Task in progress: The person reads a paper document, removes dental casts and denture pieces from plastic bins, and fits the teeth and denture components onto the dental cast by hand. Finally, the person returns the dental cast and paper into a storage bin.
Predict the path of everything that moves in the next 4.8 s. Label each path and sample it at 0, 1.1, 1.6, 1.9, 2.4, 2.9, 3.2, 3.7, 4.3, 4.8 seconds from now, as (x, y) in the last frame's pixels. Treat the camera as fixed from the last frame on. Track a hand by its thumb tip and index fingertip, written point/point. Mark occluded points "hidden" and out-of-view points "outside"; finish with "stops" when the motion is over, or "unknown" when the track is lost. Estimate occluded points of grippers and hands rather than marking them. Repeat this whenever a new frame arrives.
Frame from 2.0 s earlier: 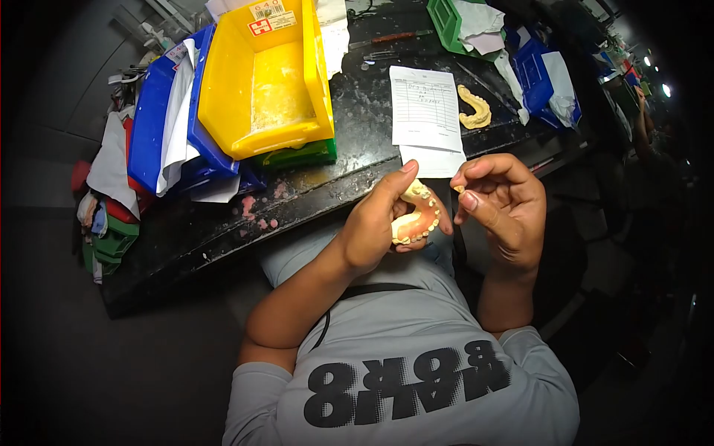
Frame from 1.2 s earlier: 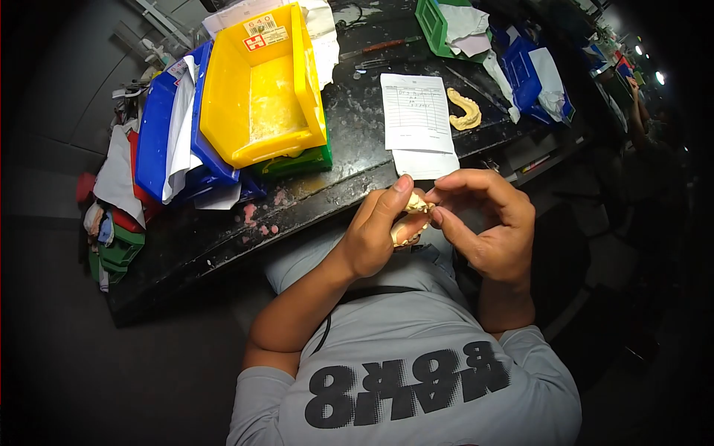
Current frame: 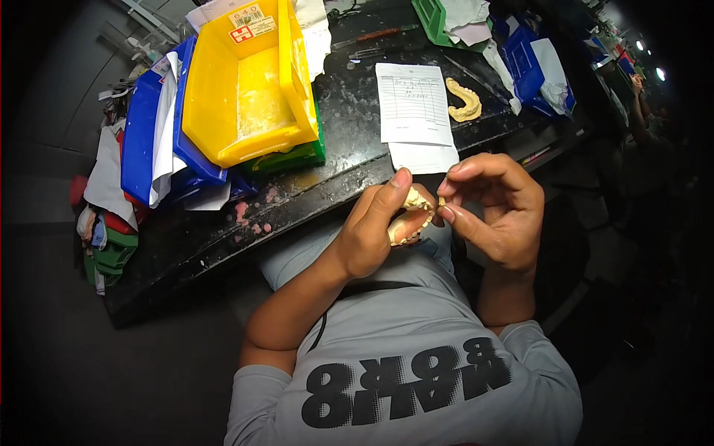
dental cast with pink denture: (413, 217) (407, 209) (406, 209) (406, 208) (404, 208) (402, 210) (402, 207) (397, 208) (406, 200) (425, 194)
small denture tooth: (442, 202) (420, 192) (418, 188) (418, 187) (416, 188) (415, 189) (414, 190) (406, 192) hidden hidden
left hand: (393, 166)/(434, 217) (387, 153)/(428, 195) (388, 152)/(422, 198) (387, 153)/(416, 203) (390, 156)/(396, 215) (385, 155)/(404, 213) (381, 149)/(422, 201) (376, 151)/(415, 204) (378, 144)/(429, 193) (441, 207)/(407, 165)
right hand: (446, 207)/(454, 170) (432, 192)/(431, 162) (428, 190)/(427, 173) (427, 189)/(426, 177) (424, 187)/(427, 180) (424, 196)/(421, 179) (424, 195)/(423, 175) (415, 203)/(412, 181) (443, 178)/(436, 162) (433, 220)/(453, 180)

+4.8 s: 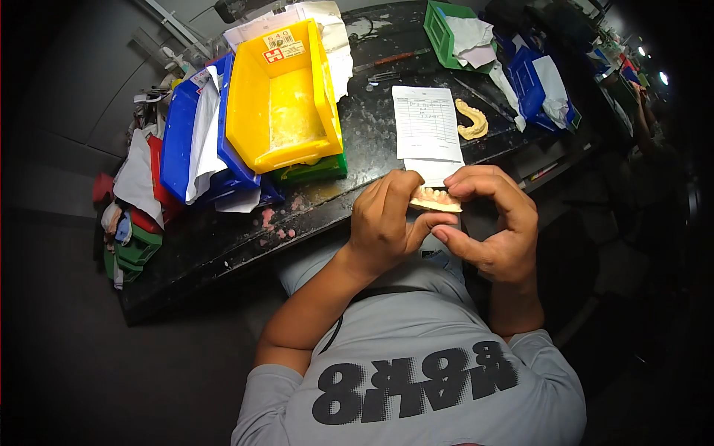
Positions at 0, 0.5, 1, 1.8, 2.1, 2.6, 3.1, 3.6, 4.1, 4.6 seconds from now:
dental cast with pink denture: (435, 201) (444, 207) (317, 149) (295, 110) (293, 111) (297, 109) (298, 121) (294, 125) (297, 131) (297, 131)
yellow horseshoe-shaped dental cast: (476, 120) (476, 120) (476, 120) (476, 120) (476, 120) (476, 120) (476, 120) (480, 121) (269, 64) (283, 107)
left hand: (449, 213)/(420, 176) (444, 214)/(426, 185) (347, 151)/(291, 133) (309, 120)/(283, 129) (305, 120)/(280, 125) (307, 123)/(282, 120) (312, 125)/(283, 129) (326, 146)/(280, 125) (335, 154)/(284, 127) (326, 153)/(285, 131)
right hand: (442, 223)/(458, 187) (442, 215)/(456, 195) (482, 171)/(489, 146) (472, 169)/(482, 145) (472, 171)/(481, 147) (464, 179)/(470, 159) (481, 148)/(494, 138) (467, 128)/(488, 107) (289, 83)/(283, 34) (432, 137)/(468, 116)

